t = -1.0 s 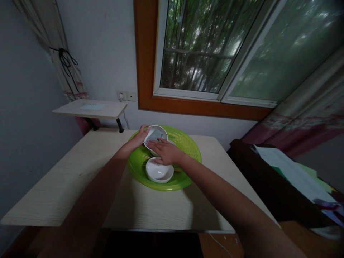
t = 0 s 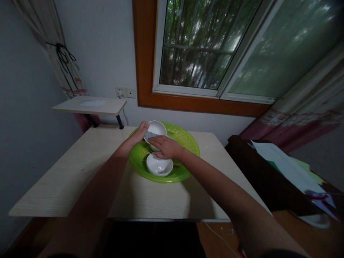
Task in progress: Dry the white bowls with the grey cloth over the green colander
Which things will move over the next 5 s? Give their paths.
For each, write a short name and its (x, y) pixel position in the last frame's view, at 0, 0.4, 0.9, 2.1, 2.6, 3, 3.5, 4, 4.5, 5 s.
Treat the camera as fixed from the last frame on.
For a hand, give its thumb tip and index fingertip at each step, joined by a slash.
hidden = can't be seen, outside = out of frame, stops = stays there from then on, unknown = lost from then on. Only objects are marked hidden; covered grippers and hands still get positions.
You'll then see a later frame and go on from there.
grey cloth: (151, 137) (155, 134) (150, 136) (149, 137) (155, 132) (155, 134) (155, 130) (149, 135) (153, 130) (147, 136)
right hand: (154, 154)/(148, 142) (154, 151)/(153, 137) (153, 152)/(148, 142) (154, 151)/(148, 142) (159, 141)/(157, 139) (158, 144)/(158, 143) (159, 141)/(158, 140) (156, 151)/(150, 142) (159, 141)/(156, 138) (155, 150)/(149, 143)

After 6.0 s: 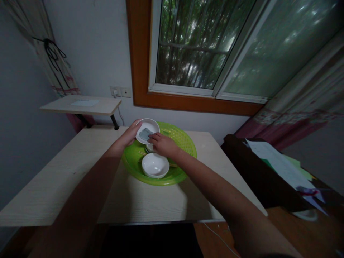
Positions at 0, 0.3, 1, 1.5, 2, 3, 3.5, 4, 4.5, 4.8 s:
grey cloth: (146, 135) (142, 135) (151, 130) (146, 135) (149, 132) (149, 134) (145, 135) stops
right hand: (154, 146)/(150, 142) (152, 152)/(145, 142) (157, 139)/(155, 137) (152, 147)/(149, 143) (152, 143)/(153, 138) (152, 142)/(152, 140) (150, 148)/(147, 142) (149, 148)/(149, 142) (149, 150)/(149, 141) (148, 154)/(144, 141)

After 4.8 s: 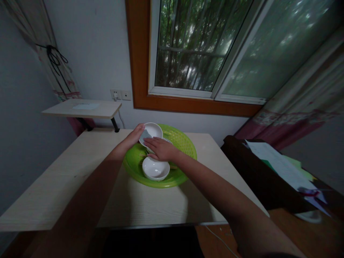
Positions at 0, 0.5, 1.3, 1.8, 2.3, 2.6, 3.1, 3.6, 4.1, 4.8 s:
grey cloth: (145, 136) (152, 131) (146, 138) (152, 135) (151, 134) (151, 132) (144, 139) (150, 135) stops
right hand: (148, 156)/(145, 143) (152, 150)/(149, 136) (152, 154)/(142, 143) (154, 147)/(152, 145) (155, 143)/(154, 142) (156, 142)/(154, 140) (153, 155)/(144, 145) (155, 144)/(153, 142) stops

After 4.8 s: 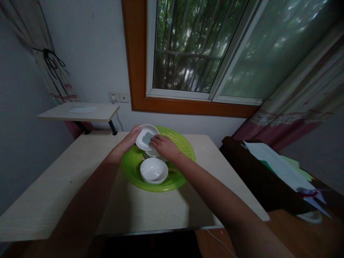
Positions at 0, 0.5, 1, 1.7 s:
grey cloth: (148, 138) (142, 142) (150, 138) (142, 144)
right hand: (154, 147)/(152, 145) (150, 156)/(143, 147) (154, 146)/(152, 143) (152, 156)/(144, 148)

